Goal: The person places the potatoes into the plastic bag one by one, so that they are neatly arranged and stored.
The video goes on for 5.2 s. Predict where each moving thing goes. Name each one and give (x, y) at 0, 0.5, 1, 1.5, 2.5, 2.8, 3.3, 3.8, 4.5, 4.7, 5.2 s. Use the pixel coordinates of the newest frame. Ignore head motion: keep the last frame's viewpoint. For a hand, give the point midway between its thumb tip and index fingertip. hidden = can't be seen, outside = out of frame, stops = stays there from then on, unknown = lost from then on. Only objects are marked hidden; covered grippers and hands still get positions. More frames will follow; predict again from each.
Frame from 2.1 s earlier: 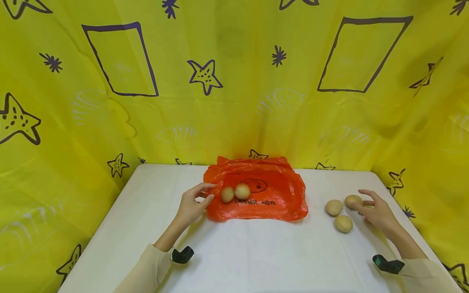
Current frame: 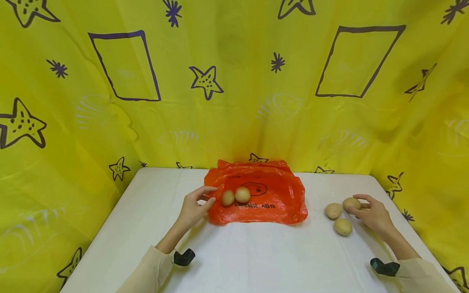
small yellow potato: (352, 206) (353, 205) (354, 205) (352, 203) (348, 201) (343, 201) (333, 201) (321, 201) (301, 199) (296, 199) (282, 198)
right hand: (355, 203) (356, 202) (357, 203) (355, 203) (352, 201) (347, 202) (336, 202) (325, 202) (304, 201) (298, 202) (284, 201)

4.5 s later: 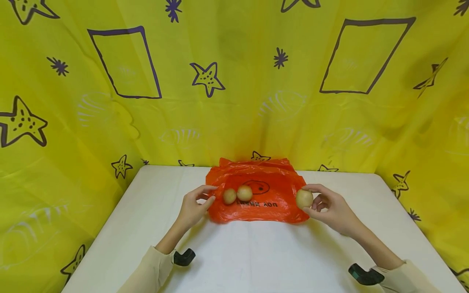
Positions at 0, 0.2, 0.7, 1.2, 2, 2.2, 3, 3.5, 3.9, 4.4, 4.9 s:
small yellow potato: (304, 199) (298, 198) (284, 198) (275, 196) (264, 193) (263, 191) stops
right hand: (307, 201) (301, 201) (287, 200) (277, 198) (266, 193) stops

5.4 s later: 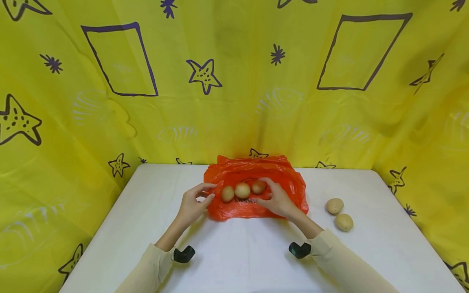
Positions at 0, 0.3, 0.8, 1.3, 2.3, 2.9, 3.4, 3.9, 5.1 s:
right hand: (260, 191) (259, 192) (258, 194) (261, 196) (285, 197) (314, 196) (332, 197) (339, 197) (339, 202)

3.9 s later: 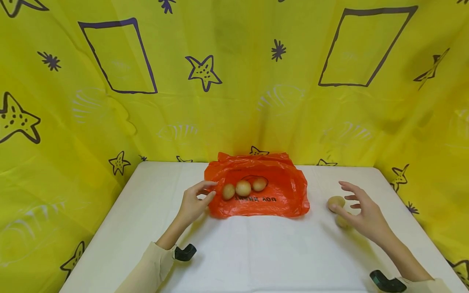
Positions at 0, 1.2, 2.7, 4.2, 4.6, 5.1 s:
small yellow potato: (336, 203) (336, 203) (336, 204) (340, 189) (339, 185) (336, 186)
right hand: (340, 196) (340, 200) (337, 203) (343, 190) (343, 186) (339, 187)

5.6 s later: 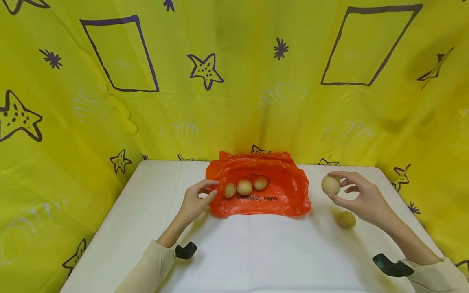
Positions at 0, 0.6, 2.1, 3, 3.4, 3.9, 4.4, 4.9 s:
small yellow potato: (331, 185) (316, 187) (281, 192) (262, 195) (256, 199) (253, 202) stops
right hand: (334, 187) (318, 189) (284, 194) (263, 197) (258, 200) (254, 202) stops

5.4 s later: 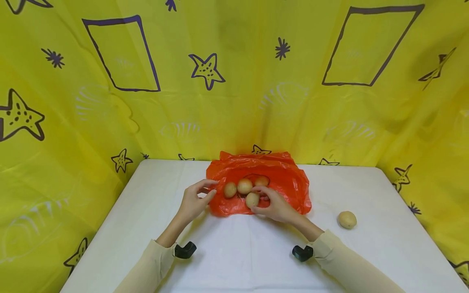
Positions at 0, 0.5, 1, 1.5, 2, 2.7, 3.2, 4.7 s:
right hand: (255, 201) (259, 201) (263, 200) (268, 203) (274, 205) (294, 206) (314, 204) (353, 212)

